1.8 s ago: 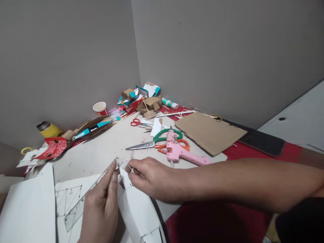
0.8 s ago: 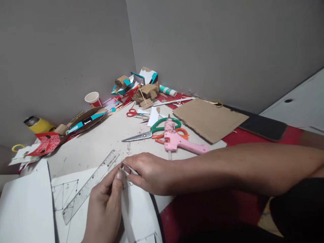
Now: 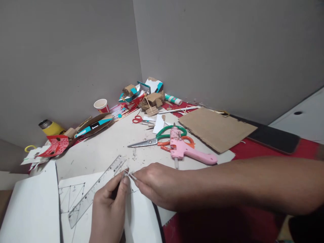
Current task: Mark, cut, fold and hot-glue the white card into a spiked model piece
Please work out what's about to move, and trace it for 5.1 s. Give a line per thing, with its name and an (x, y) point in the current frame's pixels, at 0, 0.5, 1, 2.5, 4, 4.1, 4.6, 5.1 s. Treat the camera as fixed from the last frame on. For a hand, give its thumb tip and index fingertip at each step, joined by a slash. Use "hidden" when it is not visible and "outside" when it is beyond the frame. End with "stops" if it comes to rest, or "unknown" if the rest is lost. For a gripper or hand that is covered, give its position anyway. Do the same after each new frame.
white card boat-shaped model: (141, 216) (141, 216) (141, 219) (146, 227) (141, 217) (138, 216) (147, 220) (143, 215)
left hand: (129, 180)/(128, 171) (131, 175)/(132, 173) (127, 175)/(130, 169) (125, 199)/(134, 188) (129, 178)/(132, 175) (125, 178)/(128, 170) (128, 183)/(134, 172) (122, 179)/(127, 171)
right hand: (138, 185)/(140, 192) (139, 188)/(141, 193) (135, 188)/(138, 190) (141, 189)/(140, 188) (136, 187)/(139, 186) (137, 191)/(139, 188) (144, 194)/(142, 195) (132, 182)/(133, 188)

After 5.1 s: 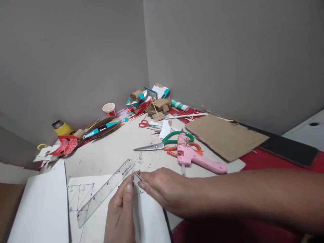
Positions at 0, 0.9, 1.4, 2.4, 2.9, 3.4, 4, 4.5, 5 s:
white card boat-shaped model: (149, 217) (152, 222) (149, 227) (107, 178) (114, 181) (116, 178) (110, 168) (107, 177) (148, 203)
right hand: (140, 184)/(140, 190) (139, 179)/(142, 186) (137, 178)/(139, 182) (137, 195)/(125, 175) (134, 211)/(125, 199) (128, 186)/(136, 194) (130, 161)/(138, 165) (140, 145)/(136, 139) (157, 163)/(143, 168)

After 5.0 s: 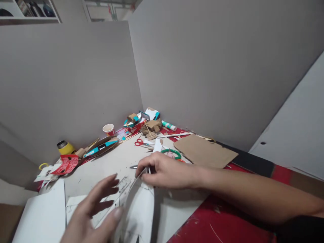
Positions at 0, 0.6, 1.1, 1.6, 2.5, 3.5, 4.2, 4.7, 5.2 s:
white card boat-shaped model: (139, 211) (128, 215) (136, 219) (143, 222) (135, 220) (135, 220) (137, 222) (138, 225) (139, 228)
pink hot glue gun: (179, 172) (179, 172) (179, 172) (179, 172) hidden hidden hidden (178, 171) (185, 174)
left hand: (122, 199)/(118, 180) (119, 197)/(121, 187) (124, 201)/(126, 196) unknown
right hand: (146, 177)/(136, 181) (133, 200)/(134, 198) (136, 194)/(144, 197) (140, 196)/(147, 195) (139, 196)/(148, 201) (137, 197)/(146, 201) (150, 180)/(151, 177) (187, 177)/(180, 172) (169, 190)/(157, 181)

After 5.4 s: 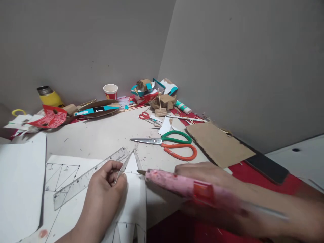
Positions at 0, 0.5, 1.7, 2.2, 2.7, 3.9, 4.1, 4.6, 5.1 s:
white card boat-shaped model: (133, 200) (134, 202) (135, 204) (130, 200) (135, 204) (139, 208) (139, 208) (137, 204) (139, 203)
pink hot glue gun: (196, 190) (166, 187) (164, 188) (171, 154) hidden (159, 150) stops
left hand: (126, 174)/(123, 173) (127, 178)/(125, 174) (126, 181)/(124, 173) (125, 173)/(119, 170) (130, 175)/(122, 173) (127, 178)/(130, 180) (126, 178)/(131, 179) (124, 171)/(122, 170) (126, 174)/(126, 176)
right hand: (180, 203)/(170, 198) (165, 203)/(165, 196) (169, 208)/(162, 199) (169, 159)/(168, 156) (142, 180)/(136, 161) (140, 175)/(150, 177) (140, 176)/(148, 177) (141, 170)/(151, 171) (140, 170)/(150, 173)

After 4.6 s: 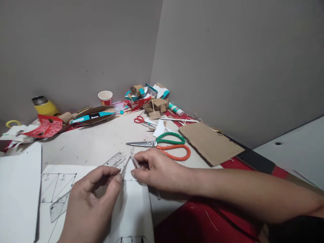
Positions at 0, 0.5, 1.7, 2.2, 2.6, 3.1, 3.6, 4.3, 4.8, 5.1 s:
white card boat-shaped model: (134, 208) (136, 207) (138, 205) (139, 206) (140, 207) (140, 207) (140, 205) (141, 201) stops
left hand: (120, 175)/(119, 175) (123, 178)/(122, 180) (126, 180)/(125, 176) (124, 180)/(124, 175) (126, 180)/(124, 178) (127, 179)/(125, 176) (126, 179)/(122, 179) (121, 171)/(119, 171) (124, 178)/(121, 183) (126, 178)/(127, 183)
right hand: (137, 174)/(146, 174) (136, 173)/(146, 176) (136, 171)/(147, 172) (137, 172)/(146, 173) (138, 172)/(146, 174) (137, 172)/(147, 173) (138, 172)/(146, 171) (138, 171)/(150, 168) (137, 171)/(147, 172) (137, 171)/(147, 173)

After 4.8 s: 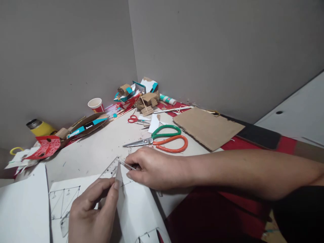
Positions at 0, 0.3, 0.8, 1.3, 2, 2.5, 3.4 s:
white card boat-shaped model: (137, 206) (139, 206) (138, 214) (133, 219) (136, 218) (136, 216) (122, 215)
left hand: (120, 185)/(119, 190) (121, 185)/(123, 189) (119, 184)/(122, 198) (115, 186)/(116, 203) (116, 185)/(119, 202) (116, 183)/(119, 203) (104, 184)/(107, 180)
right hand: (132, 175)/(140, 175) (133, 175)/(141, 176) (130, 184)/(137, 187) (131, 196)/(142, 192) (136, 188)/(145, 195) (135, 187)/(142, 195) (136, 167)/(141, 168)

